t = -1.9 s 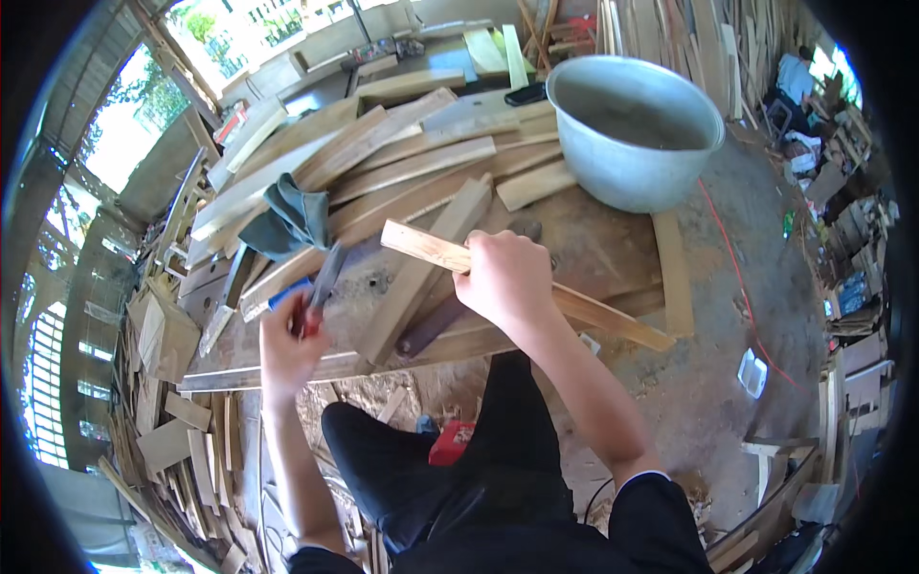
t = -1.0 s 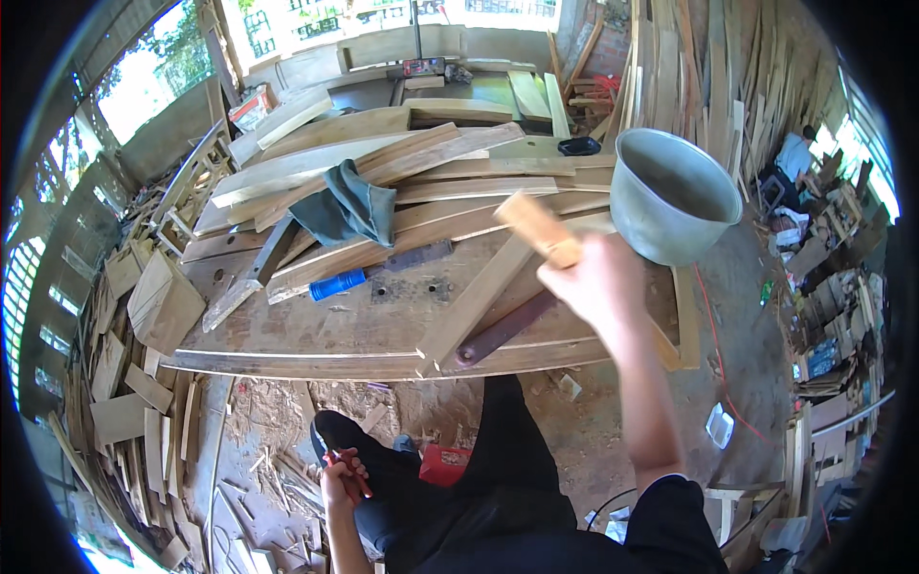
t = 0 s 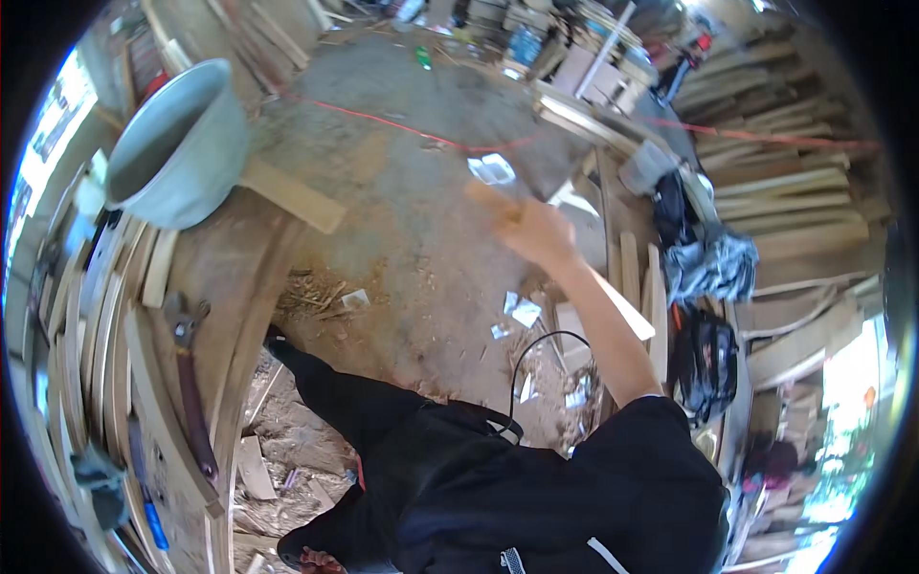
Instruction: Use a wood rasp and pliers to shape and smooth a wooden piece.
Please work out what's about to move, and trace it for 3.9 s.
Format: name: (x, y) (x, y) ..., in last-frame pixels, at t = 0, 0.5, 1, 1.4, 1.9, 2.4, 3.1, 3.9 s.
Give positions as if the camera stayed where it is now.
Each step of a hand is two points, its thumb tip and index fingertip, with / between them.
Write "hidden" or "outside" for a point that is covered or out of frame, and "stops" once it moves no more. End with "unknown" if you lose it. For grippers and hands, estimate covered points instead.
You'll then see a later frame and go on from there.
red-handled pliers: (313, 560) (301, 565) (298, 571) (296, 572) outside (335, 551) (359, 564) (352, 567)
smooth light wooden slat: (563, 263) (657, 321) (651, 317) (651, 317) hidden hidden hidden hidden
blue-green cloth: (101, 485) (101, 485) (101, 485) (101, 485) (101, 485) (101, 485) (78, 356) (146, 355)
left hand: (304, 572)/(290, 550) (299, 569)/(294, 554) outside/(286, 562) (283, 550)/(282, 540) outside/(341, 571) (338, 551)/(327, 537) (359, 567)/(347, 553) (355, 569)/(344, 556)
right hand: (496, 223)/(522, 221) (659, 300)/(667, 298) (458, 400)/(450, 393) (409, 413)/(414, 407) (323, 448)/(336, 449) (135, 532)/(117, 522) unknown

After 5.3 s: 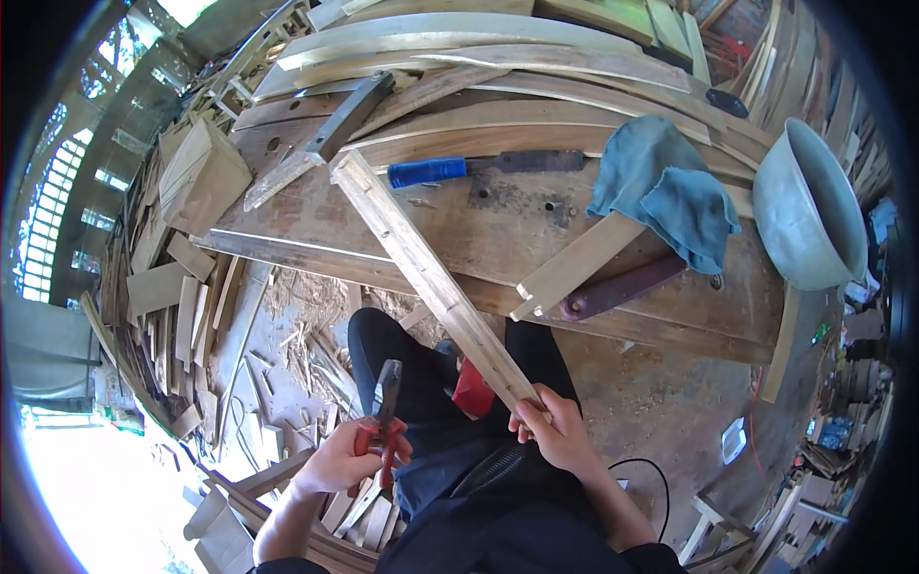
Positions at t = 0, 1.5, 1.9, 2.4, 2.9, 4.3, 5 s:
red-handled pliers: (383, 419) (411, 404) (432, 404) (456, 416) (475, 457) (441, 395) (417, 393)
curved wooden slat with nails: (438, 284) (438, 280) (439, 283) (430, 288) (445, 319) (439, 301) (429, 315)
left hand: (380, 457)/(400, 427) (417, 455)/(430, 418) (421, 449)/(441, 416) (444, 461)/(468, 425) (468, 505)/(489, 456) (432, 454)/(451, 393) (419, 449)/(435, 392)
right hand: (520, 404)/(514, 408) (504, 409)/(502, 403) (503, 409)/(499, 405) (505, 413)/(499, 404) (542, 395)/(503, 416) (523, 415)/(520, 402) (511, 419)/(527, 409)

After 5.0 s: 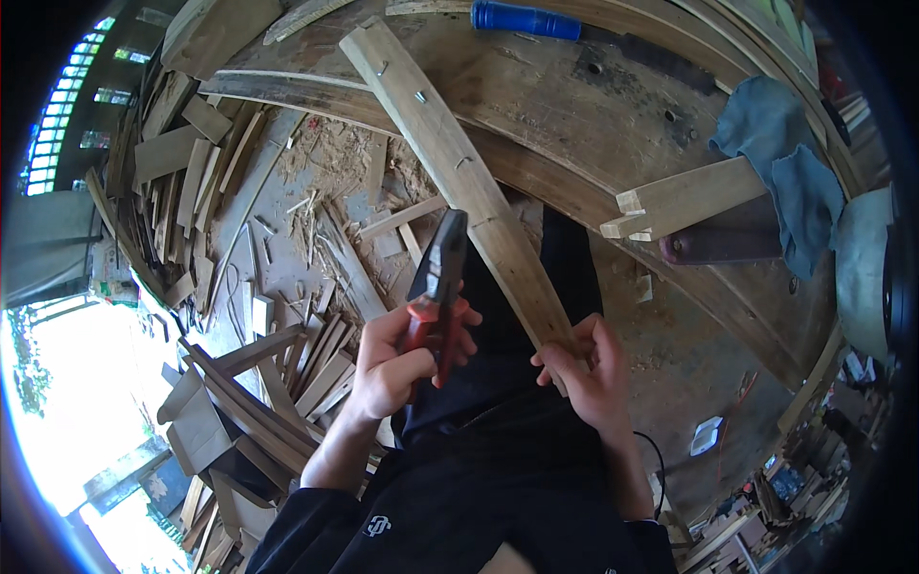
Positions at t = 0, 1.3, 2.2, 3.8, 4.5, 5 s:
red-handled pliers: (439, 291) (454, 258) (446, 275) (514, 263) (509, 254) (508, 209)
curved wooden slat with nails: (471, 198) (464, 158) (431, 174) (546, 184) (550, 202) (553, 225)
left hand: (427, 363)/(461, 294) (460, 325)/(463, 252) (465, 329)/(482, 266) (505, 293)/(514, 275) (499, 284)/(502, 256) (484, 233)/(482, 203)
right hand: (541, 349)/(560, 341) (486, 383)/(509, 317) (507, 365)/(519, 296) (515, 338)/(533, 347) (512, 328)/(534, 342) (501, 336)/(521, 344)

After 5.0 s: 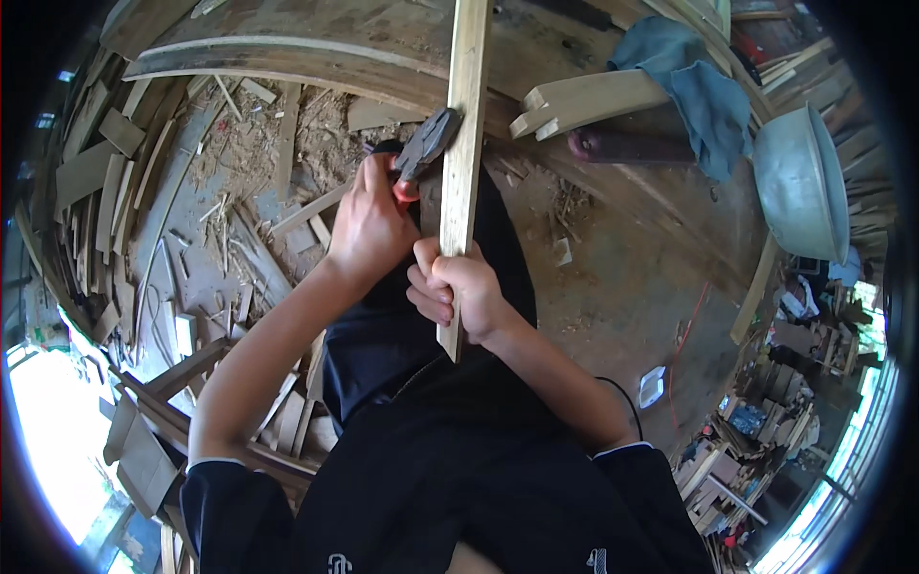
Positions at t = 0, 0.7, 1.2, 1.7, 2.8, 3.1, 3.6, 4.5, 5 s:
red-handled pliers: (416, 158) (403, 169) (378, 202) (369, 212) (323, 222) (331, 214) (328, 260) (338, 252) (272, 209)
curved wooden slat with nails: (462, 158) (480, 135) (443, 138) (435, 152) (390, 206) (394, 200) (394, 193) (390, 189) (404, 170)
left hand: (394, 184)/(390, 154) (377, 216)/(372, 159) (371, 240)/(357, 173) (360, 248)/(346, 186) (329, 260)/(306, 216) (321, 254)/(298, 199) (304, 292)/(296, 228) (311, 295)/(295, 232) (276, 245)/(249, 189)
right hand: (423, 277)/(444, 283) (485, 292)/(487, 287) (463, 330)/(451, 320) (419, 350)/(403, 324) (334, 357)/(343, 365) (343, 339)/(349, 355) (350, 338)/(353, 345) (350, 334)/(354, 345) (368, 318)/(379, 296)

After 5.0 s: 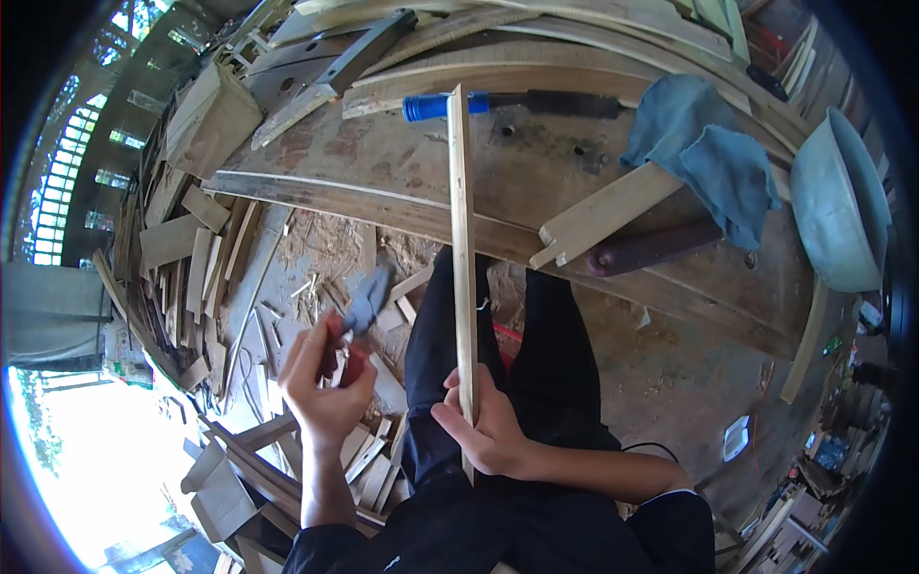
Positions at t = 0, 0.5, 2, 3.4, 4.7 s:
red-handled pliers: (355, 321) (427, 339) (469, 336) (566, 58) (396, 324)
curved wooden slat with nails: (464, 280) (488, 267) (435, 213) (568, 243) (417, 270)
left hand: (360, 349)/(334, 307) (408, 375)/(404, 322) (485, 372)/(483, 358) (539, 166)/(564, 36) (391, 343)/(383, 300)
right hand: (438, 406)/(449, 387) (478, 372)/(502, 350) (511, 332)/(528, 330) (559, 369)/(563, 367) (515, 388)/(532, 374)

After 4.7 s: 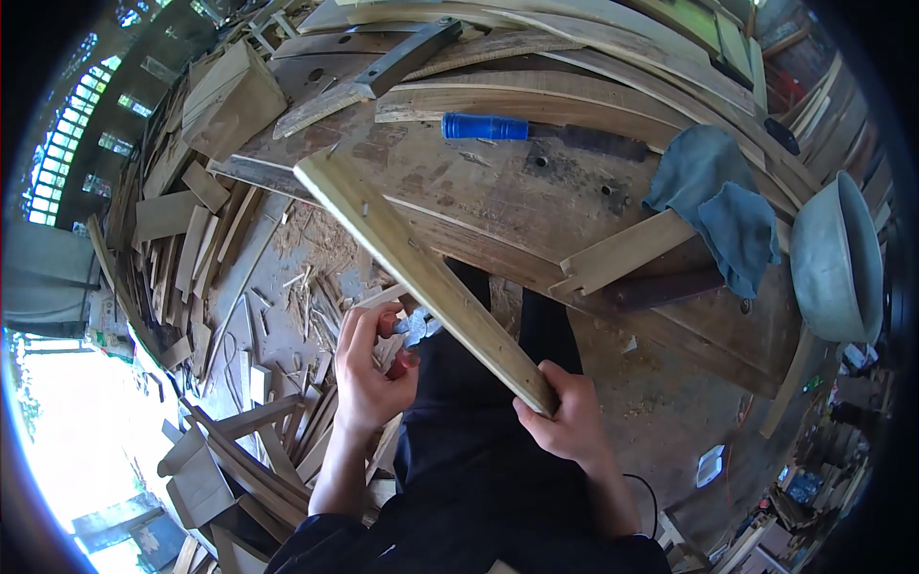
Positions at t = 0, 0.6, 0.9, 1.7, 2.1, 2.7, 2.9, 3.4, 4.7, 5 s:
red-handled pliers: (406, 336) (428, 318) (424, 316) (406, 299) (402, 304) (388, 298) (395, 290) (398, 278) (406, 203) (568, 183)
curved wooden slat with nails: (431, 284) (458, 280) (460, 284) (461, 290) (453, 294) (449, 294) (455, 292) (464, 288) (476, 274) (482, 289)
left hand: (399, 354)/(397, 312) (410, 352)/(393, 308) (407, 348)/(387, 302) (369, 322)/(369, 284) (370, 321)/(359, 300) (354, 305)/(353, 283) (353, 292)/(352, 271) (358, 280)/(354, 266) (379, 240)/(384, 200) (520, 171)/(524, 135)
right hand: (517, 406)/(534, 395) (527, 376)/(547, 368) (529, 375)/(545, 364) (533, 376)/(550, 368) (522, 383)/(540, 372) (521, 384)/(538, 374) (521, 386)/(540, 379) (525, 377)/(540, 371) stops

